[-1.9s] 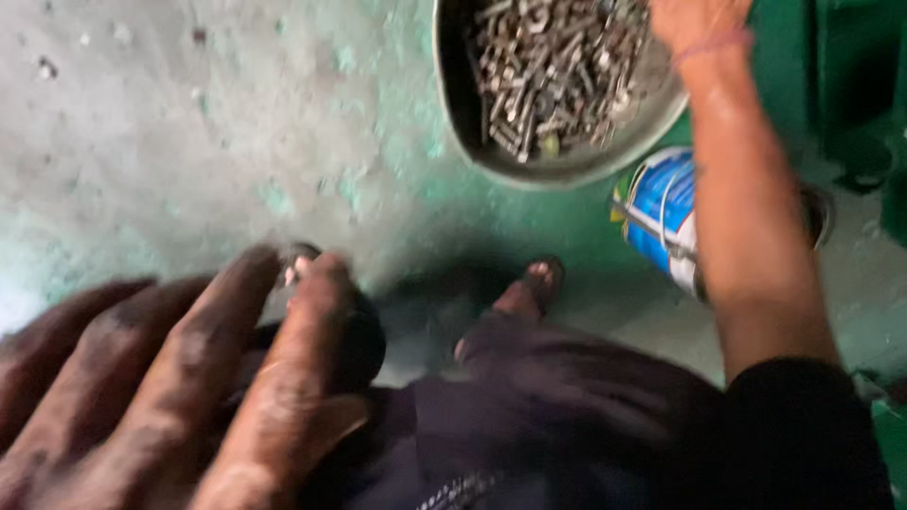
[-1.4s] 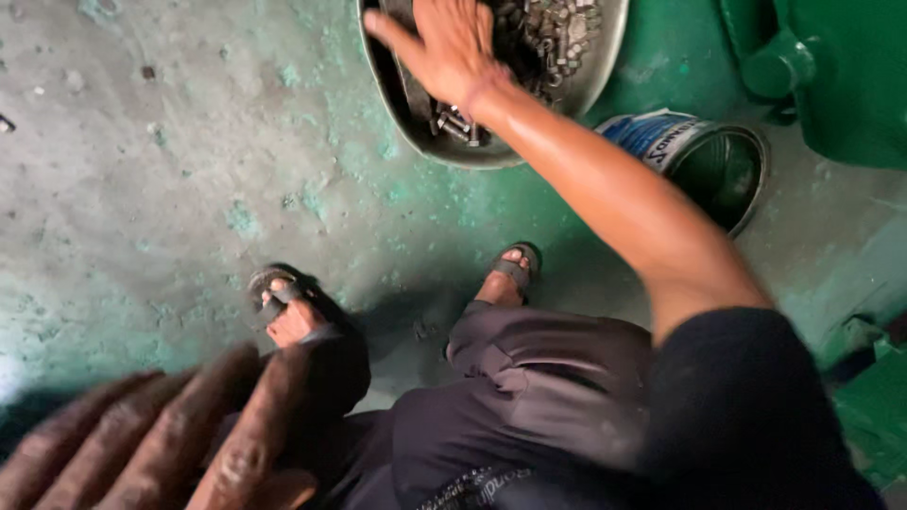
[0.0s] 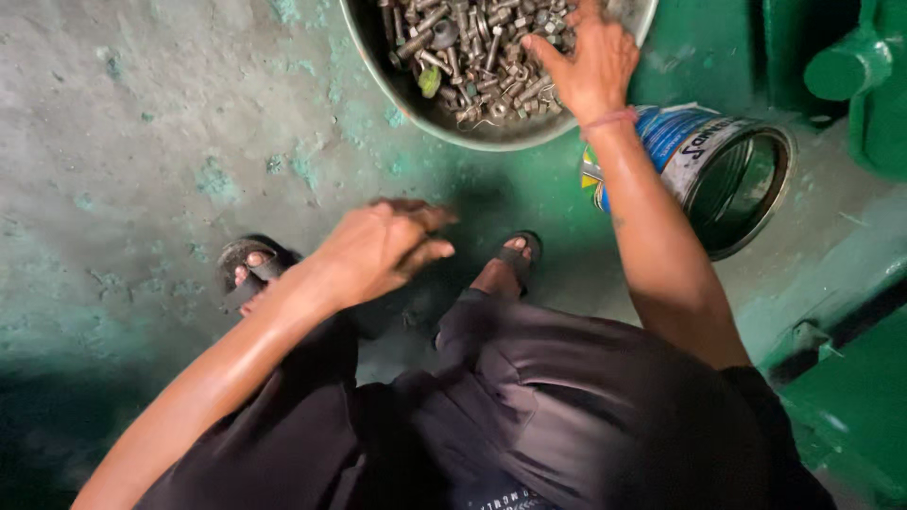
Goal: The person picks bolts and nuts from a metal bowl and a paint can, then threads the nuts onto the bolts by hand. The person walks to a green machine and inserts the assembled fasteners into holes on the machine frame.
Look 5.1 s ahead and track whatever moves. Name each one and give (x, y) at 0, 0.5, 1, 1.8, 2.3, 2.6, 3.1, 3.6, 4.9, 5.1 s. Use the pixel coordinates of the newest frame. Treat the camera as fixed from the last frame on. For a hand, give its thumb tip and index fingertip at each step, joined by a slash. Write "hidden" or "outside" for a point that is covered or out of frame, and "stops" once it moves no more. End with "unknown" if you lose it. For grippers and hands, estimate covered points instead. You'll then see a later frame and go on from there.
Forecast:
thin wire for stringing nuts: hidden hidden (519, 68) (475, 119) (477, 157) (488, 150) (532, 103) (475, 153) (465, 189) (466, 190)
small bunch of hex nuts: hidden hidden hidden hidden (468, 180) (482, 175) (480, 86) (489, 85) (478, 132) (476, 133)
left hand: (447, 250)/(451, 218) (424, 215)/(422, 190) (445, 129)/(444, 117) (460, 145)/(462, 127) (462, 186)/(469, 181) (471, 176)/(484, 171) (479, 106)/(487, 59) (474, 101)/(490, 63) (471, 111)/(479, 102) (468, 119)/(480, 102)
right hand: (531, 40)/(573, 15) (527, 60)/(544, 22) (522, 78)/(532, 74) (484, 95)/(509, 73) (484, 190)/(460, 216) (486, 191)/(473, 203) (578, 96)/(572, 129) (449, 203)/(464, 219) (443, 238)/(458, 242) (443, 239)/(459, 243)

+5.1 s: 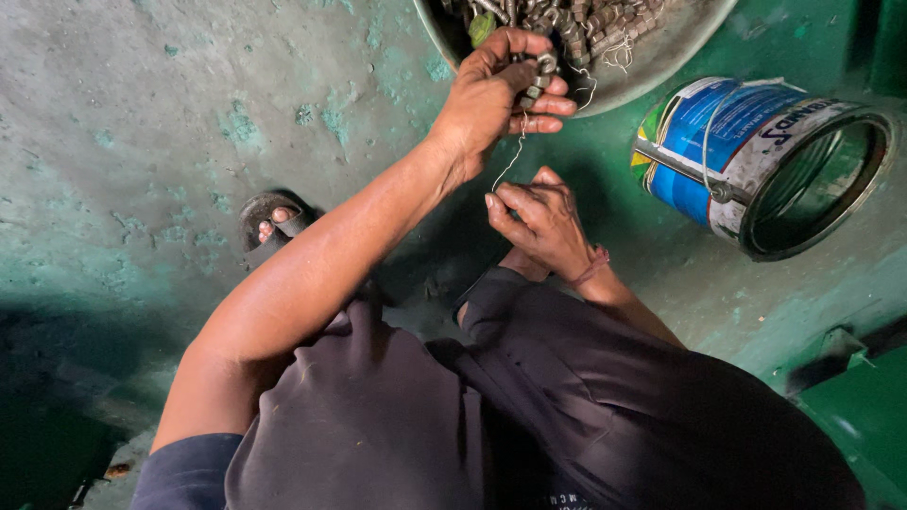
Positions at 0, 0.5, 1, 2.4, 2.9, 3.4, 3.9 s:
thin wire for stringing nuts: (519, 149) (498, 150) (475, 149) (516, 126) (462, 174) (496, 109) (487, 106)
small bunch of hex nuts: (537, 84) (515, 84) (506, 88) (508, 166) (474, 154) (463, 158) (443, 160)
left hand: (531, 66)/(546, 47) (520, 55)/(529, 62) (513, 48)/(519, 71) (500, 127)/(523, 145) (482, 105)/(493, 138) (483, 117)/(489, 140) (460, 133)/(458, 166)
right hand: (489, 202)/(505, 207) (472, 206)/(482, 210) (454, 215)/(456, 213) (507, 242)/(505, 246) (504, 114)/(495, 99) (512, 89)/(525, 95) (517, 55)/(536, 79)

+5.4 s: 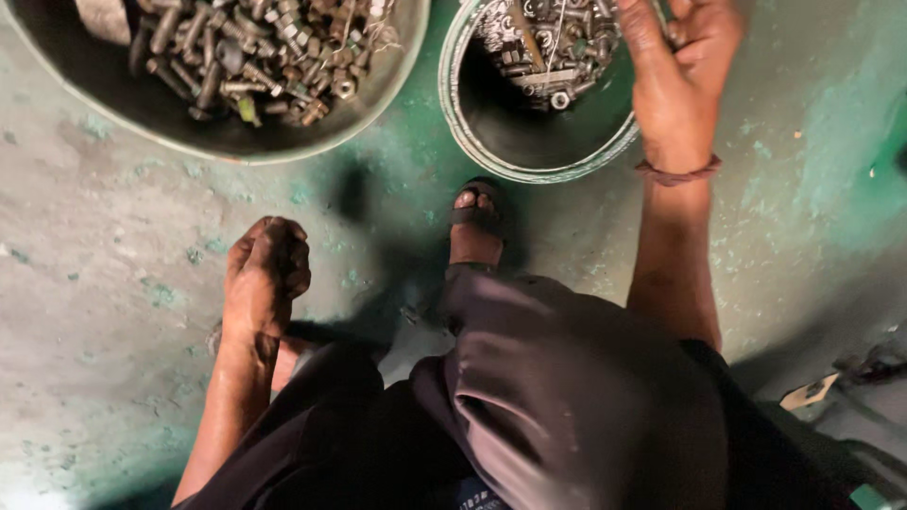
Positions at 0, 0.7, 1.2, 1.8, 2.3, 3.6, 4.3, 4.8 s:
blue and white paint can: (553, 74) (558, 77) (534, 88) (540, 77) (539, 76) (595, 76) (608, 73) (608, 64)
left hand: (277, 220)/(297, 238) (292, 218)/(316, 234) (307, 205)/(325, 248) (466, 132)/(453, 142) (474, 138)/(442, 163) (500, 188)/(538, 144) (510, 206)/(565, 150) (519, 181)/(561, 139)
right hand: (630, 10)/(652, 9) outside (642, 1)/(639, 1) outside outside (593, 119)/(589, 87) (600, 94)/(576, 71) (597, 94)/(567, 64)

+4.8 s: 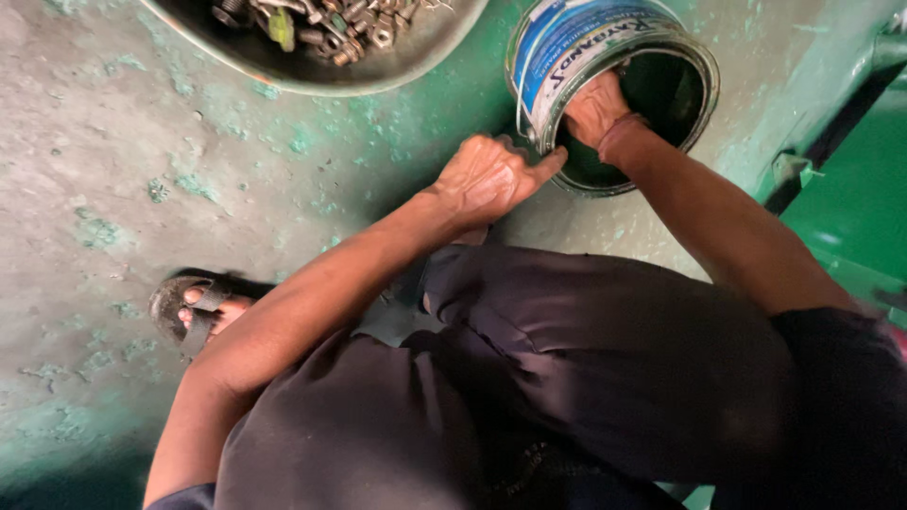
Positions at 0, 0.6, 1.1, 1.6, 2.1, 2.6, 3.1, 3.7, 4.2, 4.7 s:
blue and white paint can: (612, 88) (613, 80) (606, 84) (594, 89) (595, 92) (601, 97) (602, 87) (586, 91) (584, 98) (570, 108)
green-headed bolt: hidden hidden (576, 123) (550, 139) (533, 153) (548, 171) (547, 153) (522, 146) (503, 158) (487, 158)
silver hex bolt: hidden hidden hidden hidden hidden hidden (561, 70) (541, 140) (518, 145) (728, 128)
left hand: (515, 177)/(558, 145) (520, 158)/(559, 123) (499, 165)/(538, 129) (531, 172)/(519, 140) (518, 164)/(513, 149) (535, 177)/(526, 160) (536, 161)/(527, 147) (512, 157)/(508, 135) (502, 159)/(510, 136) (493, 161)/(495, 142)
right hand: (570, 115)/(550, 83) (569, 104)/(575, 96) (572, 138)/(577, 111) (555, 155)/(555, 129) (527, 167)/(541, 146) (584, 73)/(605, 71) (558, 89)/(581, 65) (534, 157)/(553, 140) (514, 161)/(527, 141) (722, 142)/(714, 141)

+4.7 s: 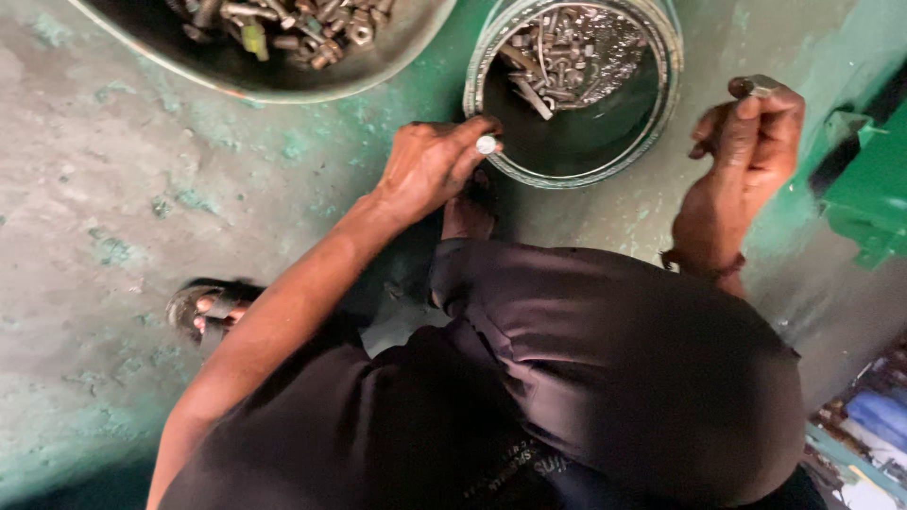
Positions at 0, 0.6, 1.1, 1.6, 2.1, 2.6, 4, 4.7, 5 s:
blue and white paint can: (571, 82) (574, 90) (578, 88) (585, 75) (597, 64) (579, 34) (623, 42) (627, 39) (619, 45)
green-headed bolt: (486, 144) (485, 151) (487, 154) (490, 144) (500, 137) (474, 99) (520, 127) (538, 137) (524, 126)
silver hex bolt: (751, 88) (580, 178) (565, 173) (632, 86) (638, 69) outside hidden hidden (567, 116)
left hand: (492, 147)/(495, 127) (494, 151)/(494, 129) (494, 155)/(494, 130) (496, 145)/(497, 122) (505, 136)/(509, 112) (488, 106)/(487, 84) (526, 130)/(529, 105) (532, 144)/(544, 117) (524, 131)/(532, 106)
right hand: (744, 105)/(736, 105) (584, 189)/(587, 179) (562, 179)/(557, 184) (637, 99)/(650, 87) (656, 58)/(663, 63) outside (576, 92)/(588, 78) (575, 22)/(567, 19) (574, 89)/(587, 79)

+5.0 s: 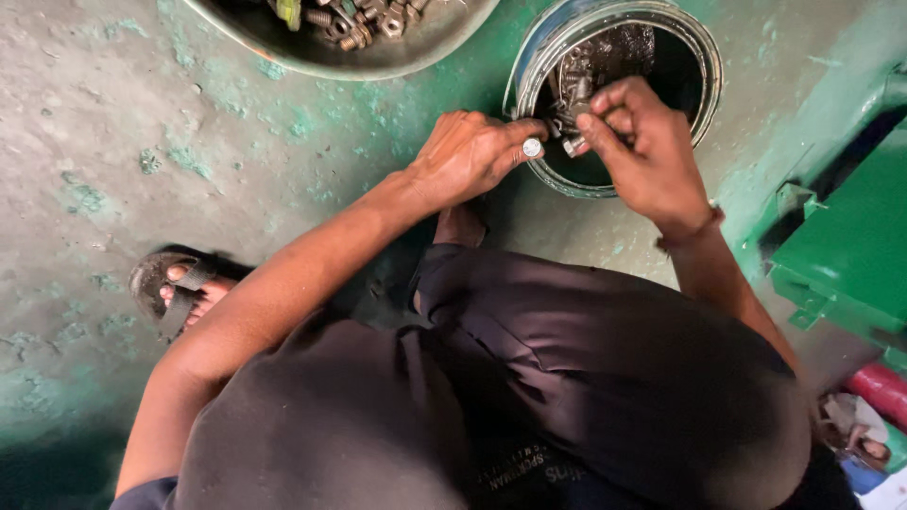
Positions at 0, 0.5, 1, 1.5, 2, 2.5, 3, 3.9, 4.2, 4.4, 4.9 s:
blue and white paint can: (616, 93) (620, 88) (632, 69) stops
green-headed bolt: (533, 147) (536, 145) (431, 102) (337, 139) (330, 169) (338, 179) (344, 180) (342, 160) (357, 176) (357, 181) (366, 186)
silver hex bolt: (575, 144) (592, 164) (505, 147) (437, 143) (379, 139) (376, 146) (382, 155) hidden hidden hidden hidden
dark hex bolt: (581, 96) (595, 116) (484, 109) (387, 129) (367, 151) (368, 156) (368, 158) (373, 163) (361, 160) (352, 157) (352, 157)
left hand: (533, 152)/(543, 129) (544, 152)/(553, 131) (456, 120)/(476, 112) (359, 144)/(378, 155) (354, 169)/(362, 153) (357, 174)/(358, 154) (349, 177)/(349, 151) (351, 176)/(345, 179) (356, 184)/(349, 176) (356, 186)/(350, 177) (368, 192)/(362, 182)
right hand: (586, 120)/(598, 114) (614, 132)/(607, 135) (507, 115)/(493, 119) (408, 138)/(413, 128) (378, 162)/(378, 143) (374, 173)/(376, 153) (375, 173)/(375, 152) (375, 176)/(378, 155) (359, 193)/(359, 160) (355, 201)/(354, 171) (359, 204)/(357, 178)

